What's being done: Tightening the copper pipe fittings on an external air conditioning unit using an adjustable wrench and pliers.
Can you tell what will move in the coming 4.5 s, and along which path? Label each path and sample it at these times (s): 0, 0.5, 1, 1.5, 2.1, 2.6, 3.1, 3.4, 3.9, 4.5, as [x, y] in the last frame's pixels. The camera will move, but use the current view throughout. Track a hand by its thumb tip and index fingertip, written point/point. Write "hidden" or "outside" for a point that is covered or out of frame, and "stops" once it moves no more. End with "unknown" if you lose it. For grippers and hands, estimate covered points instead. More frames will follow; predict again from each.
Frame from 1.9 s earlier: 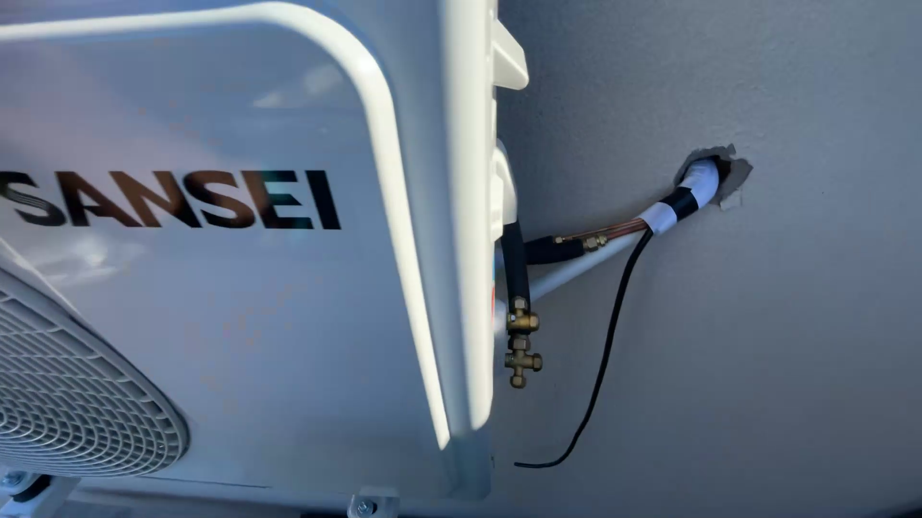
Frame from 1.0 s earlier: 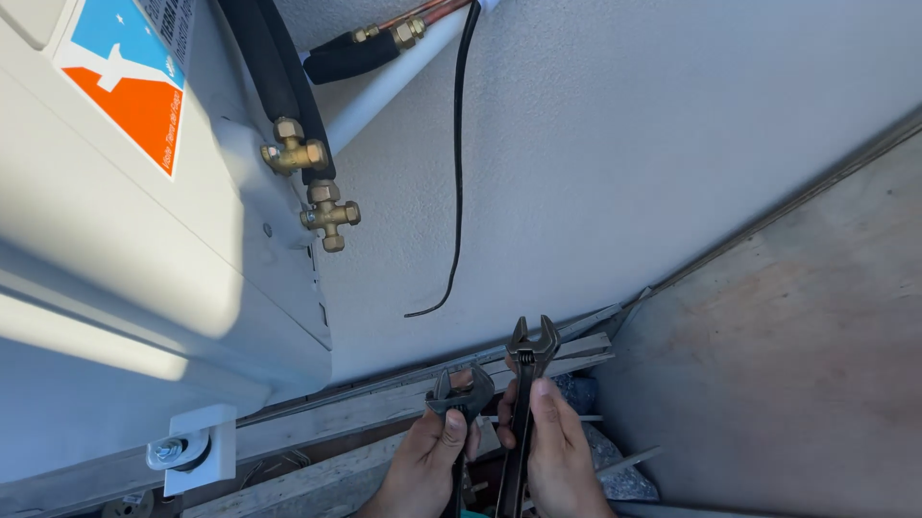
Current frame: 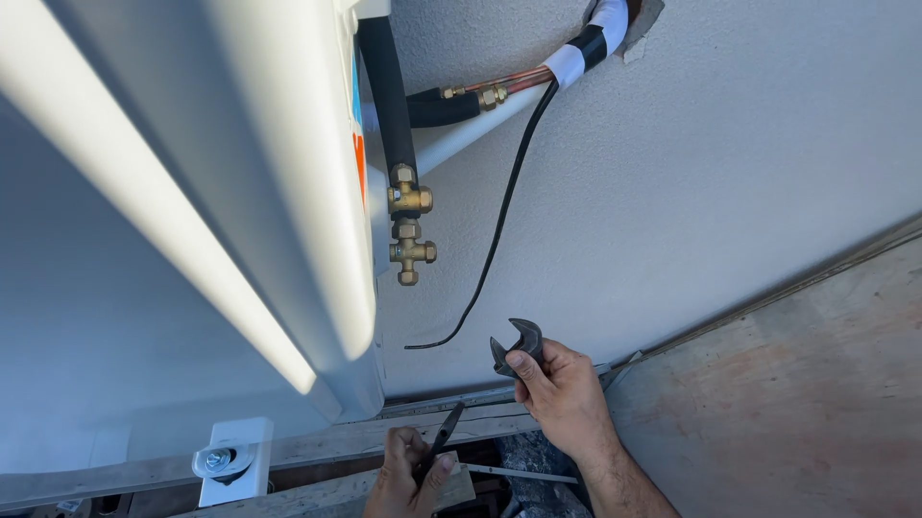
large black adjustable wrench: [527, 363] [523, 294] [530, 255] [512, 254] [491, 257] [502, 250] [497, 267] [509, 269] stops
black adjustable wrench: [432, 453] [391, 468] [396, 467] [413, 440] [499, 331] [503, 303] [514, 231] [512, 234] [482, 237] [485, 232]
left hand: [442, 452]/[422, 444] [404, 467]/[387, 451] [409, 463]/[390, 447] [429, 434]/[425, 431] [484, 311]/[518, 311] [475, 276]/[524, 272] [532, 277]/[509, 296] [515, 264]/[512, 267] [518, 263]/[524, 265] [518, 262]/[526, 266]
right hand: [512, 352]/[510, 372] [480, 300]/[473, 260] [470, 276]/[460, 216] [447, 269]/[441, 233] [490, 236]/[474, 214] [518, 323]/[531, 299] [541, 236]/[541, 225] [530, 242]/[522, 227] [488, 249]/[490, 254] [524, 237]/[494, 245]

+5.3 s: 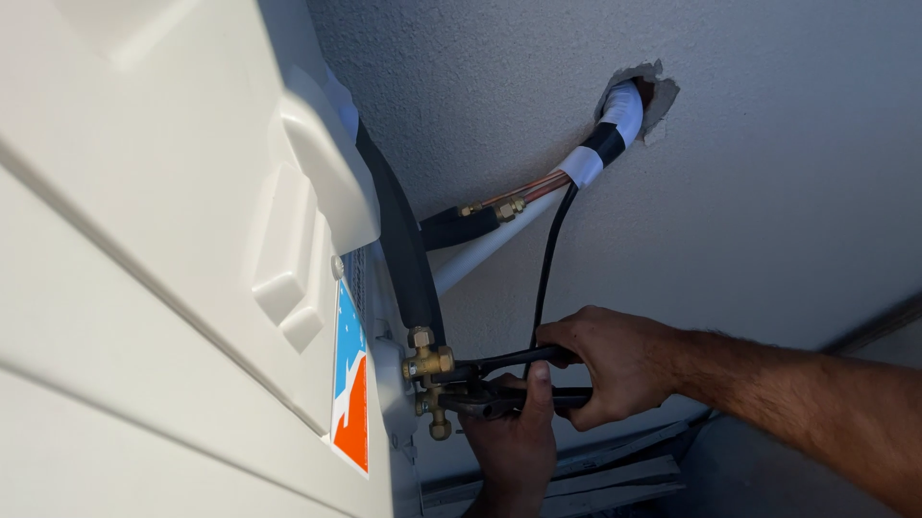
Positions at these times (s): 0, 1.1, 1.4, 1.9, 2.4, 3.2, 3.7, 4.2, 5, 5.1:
large black adjustable wrench: [533, 399] [520, 366] [520, 379] [519, 386] [516, 381] [518, 394] [521, 392] [544, 379] [530, 365] [535, 375]
black adjustable wrench: [519, 358] [499, 331] [488, 335] [500, 345] [501, 337] [516, 304] [509, 328] [507, 336] [462, 332] [468, 344]
left hand: [540, 366]/[549, 403] [587, 406]/[562, 361] [574, 429]/[551, 378] [577, 428]/[564, 393] [580, 411]/[565, 386] [586, 364]/[590, 309] [592, 362]/[590, 300] [583, 370]/[556, 302] [583, 417]/[554, 389] [579, 419]/[564, 398]
right hand: [574, 420]/[558, 380] [579, 429]/[567, 369] [592, 417]/[588, 373] [593, 418]/[622, 402] [600, 406]/[629, 394] [593, 319]/[589, 299] [573, 326]/[574, 314] [521, 337]/[521, 306] [548, 339]/[528, 326] [552, 326]/[523, 336]

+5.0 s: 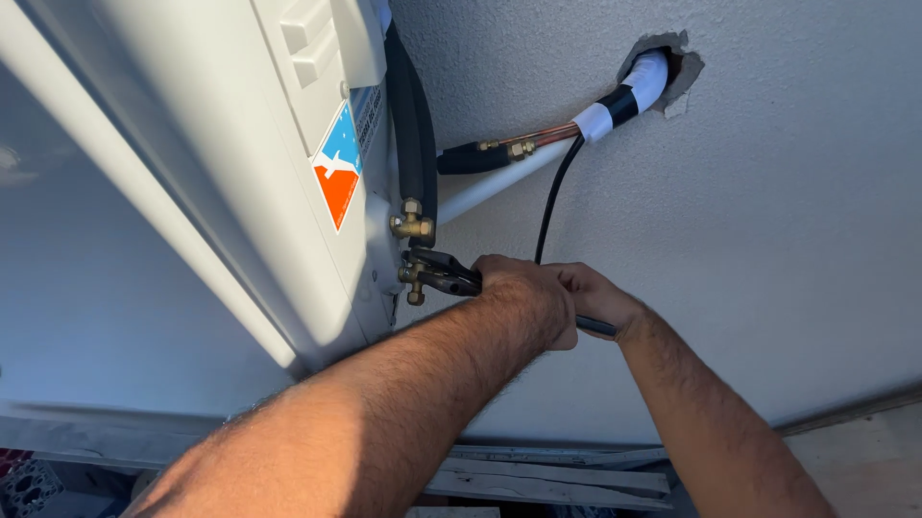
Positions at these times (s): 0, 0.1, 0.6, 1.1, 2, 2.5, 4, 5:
large black adjustable wrench: [511, 299] [513, 307] [508, 310] [495, 311] [484, 306] [489, 306] [497, 271] [550, 281]
black adjustable wrench: [468, 273] [469, 281] [473, 291] [483, 291] [482, 284] [486, 287] [649, 429] [727, 315]
left hand: [543, 350]/[529, 328] [538, 348]/[534, 336] [535, 358]/[526, 335] [539, 354]/[535, 306] [531, 333]/[523, 314] [550, 327]/[530, 322] [485, 257]/[511, 274] [474, 260]/[515, 257]
right hand: [541, 297]/[527, 284] [544, 281]/[520, 290] [556, 274]/[533, 297] [554, 279]/[538, 303] [558, 291]/[586, 332] [565, 313]/[555, 321] [610, 455]/[600, 448] [641, 311]/[647, 319]

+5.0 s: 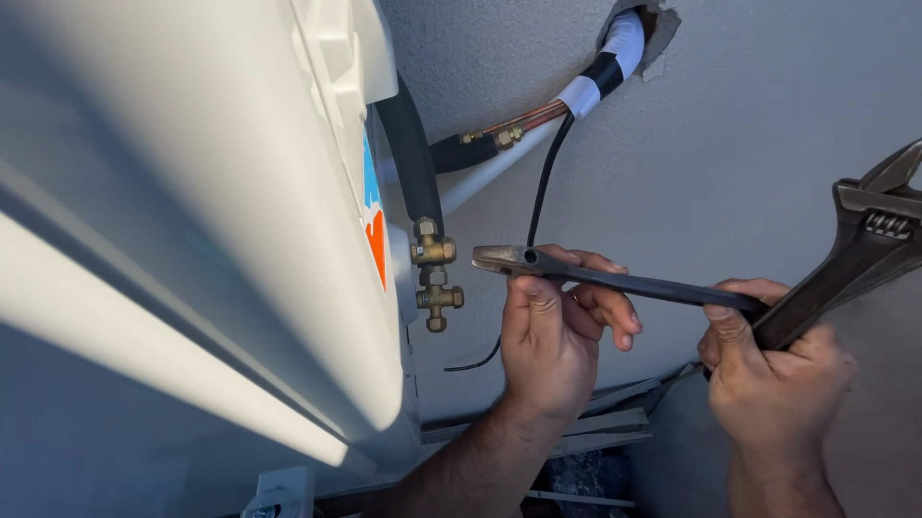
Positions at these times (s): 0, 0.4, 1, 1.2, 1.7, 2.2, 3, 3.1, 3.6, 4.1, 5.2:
large black adjustable wrench: [612, 281] [576, 262] [540, 265] [539, 267] [554, 273] [525, 279] [533, 277] [536, 277] [539, 275] [544, 280] [539, 292]
black adjustable wrench: [821, 288] [779, 239] [682, 231] [658, 231] [755, 220] [578, 212] [552, 212] [546, 212] [511, 213] [525, 215] [520, 235]
left hand: [528, 274]/[578, 262] [504, 261]/[543, 235] [518, 268]/[525, 252] [515, 259]/[526, 255] [541, 264]/[557, 266] [543, 266]/[554, 259] [548, 268]/[559, 260] [548, 268]/[559, 261] [552, 268]/[560, 261] [554, 271]/[566, 270] [545, 279]/[545, 266]
right hand: [714, 295]/[719, 302] [675, 251]/[687, 254] [615, 259]/[621, 250] [608, 264]/[611, 253] [689, 209]/[704, 224] [503, 256]/[528, 232] [505, 254]/[494, 213] [499, 249]/[479, 210] [478, 253]/[444, 202] [493, 255]/[461, 209] [490, 267]/[466, 231]

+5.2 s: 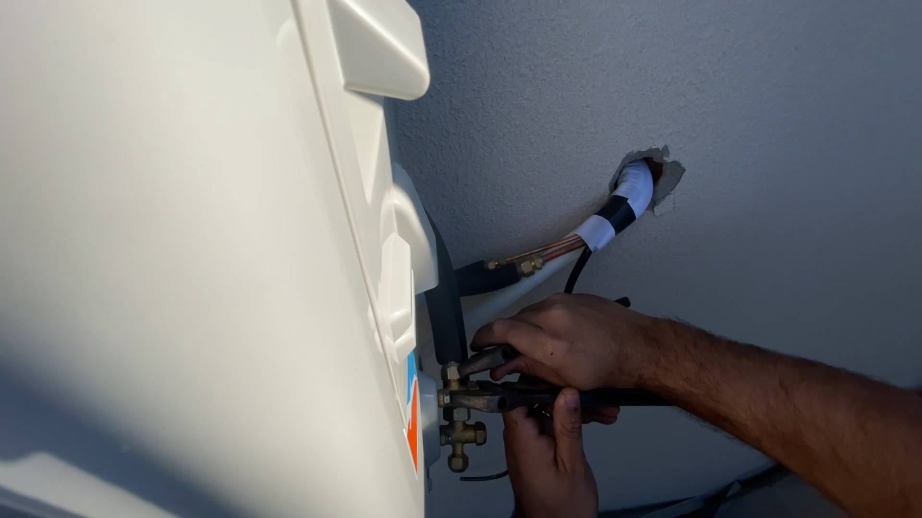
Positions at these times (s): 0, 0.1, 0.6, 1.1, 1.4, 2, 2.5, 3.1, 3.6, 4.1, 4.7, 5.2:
large black adjustable wrench: [555, 399] [555, 400] [550, 402] [542, 393] [540, 385] [543, 385] [548, 384] [549, 384] [547, 381] [540, 391] [545, 396] [548, 391]
black adjustable wrench: [533, 342] [541, 342] [528, 344] [535, 360] [538, 342] [551, 339] [536, 344] [563, 326] [513, 334] [512, 345] [554, 356] [545, 337]
left hand: [560, 386]/[559, 370] [558, 389]/[547, 363] [557, 390]/[550, 364] [562, 385]/[570, 376] [563, 378]/[572, 373] [557, 381]/[564, 371] [558, 378]/[568, 368] [558, 380]/[564, 372] [559, 375]/[568, 364] [541, 362]/[556, 370] [560, 363]/[583, 372] [553, 358]/[576, 380]
right hand: [504, 375]/[480, 338] [503, 376]/[487, 343] [493, 376]/[474, 343] [544, 394]/[521, 355] [615, 380]/[653, 343] [596, 354]/[612, 338] [580, 356]/[569, 345] [600, 336]/[616, 324] [531, 347]/[520, 336] [536, 346]/[554, 361] [615, 382]/[712, 375] [576, 342]/[615, 337]

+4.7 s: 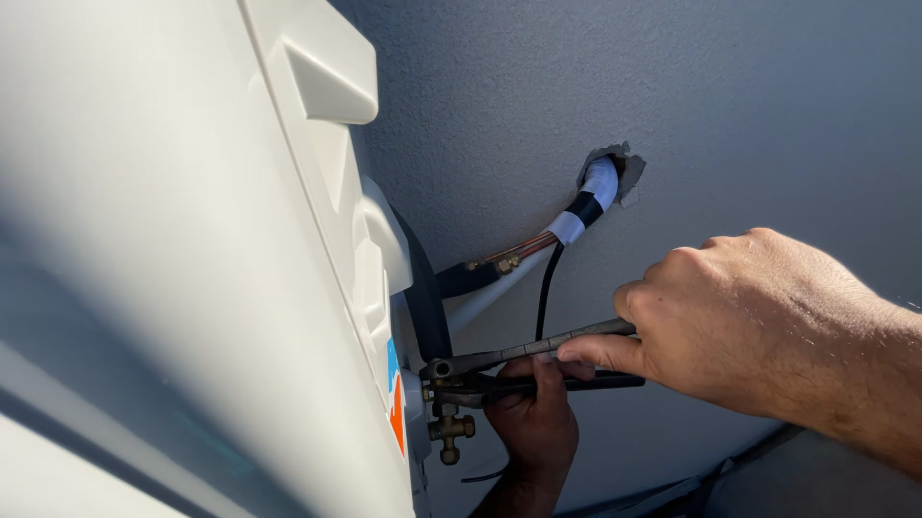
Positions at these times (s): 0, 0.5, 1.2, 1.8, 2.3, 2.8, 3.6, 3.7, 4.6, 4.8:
black adjustable wrench: [540, 345] [533, 327] [497, 337] [552, 330] [525, 334] [504, 336] [500, 343] [500, 342] [521, 353] [525, 351]
left hand: [549, 352]/[572, 359] [542, 347]/[566, 367] [542, 343]/[568, 359] [552, 353]/[570, 371] [553, 352]/[571, 369] [554, 380]/[582, 374] [499, 403]/[585, 399] [502, 394]/[587, 394] [552, 356]/[574, 401] [554, 356]/[574, 399]
right hand: [601, 368]/[697, 354] [564, 330]/[603, 322] [515, 324]/[548, 355] [595, 340]/[720, 331] [555, 331]/[618, 338] [524, 321]/[551, 358] [520, 333]/[548, 359] [519, 335]/[543, 361] [556, 321]/[579, 374] [560, 324]/[596, 375]

